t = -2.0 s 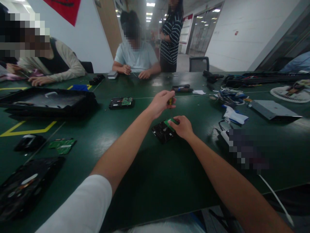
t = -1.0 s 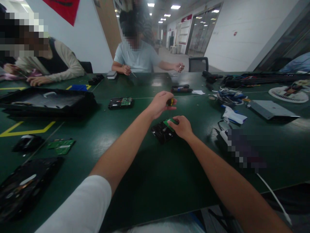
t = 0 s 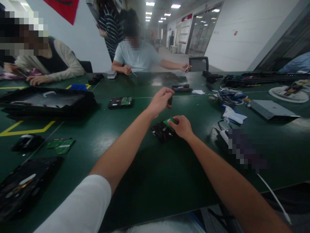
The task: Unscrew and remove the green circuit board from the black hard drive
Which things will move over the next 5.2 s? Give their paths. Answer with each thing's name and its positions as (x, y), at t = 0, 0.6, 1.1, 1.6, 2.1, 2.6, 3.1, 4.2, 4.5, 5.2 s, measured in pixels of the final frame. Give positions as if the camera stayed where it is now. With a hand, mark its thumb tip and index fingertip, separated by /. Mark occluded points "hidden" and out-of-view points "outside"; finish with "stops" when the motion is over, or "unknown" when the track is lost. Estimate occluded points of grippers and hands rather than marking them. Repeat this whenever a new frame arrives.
left hand: (171, 94)/(175, 94) (173, 98)/(174, 92) (175, 103)/(173, 93) (170, 101)/(174, 91) (174, 103)/(173, 91) (173, 102)/(173, 92) (169, 99)/(173, 92) (173, 100)/(171, 91) (169, 99)/(173, 91) (169, 97)/(172, 91)

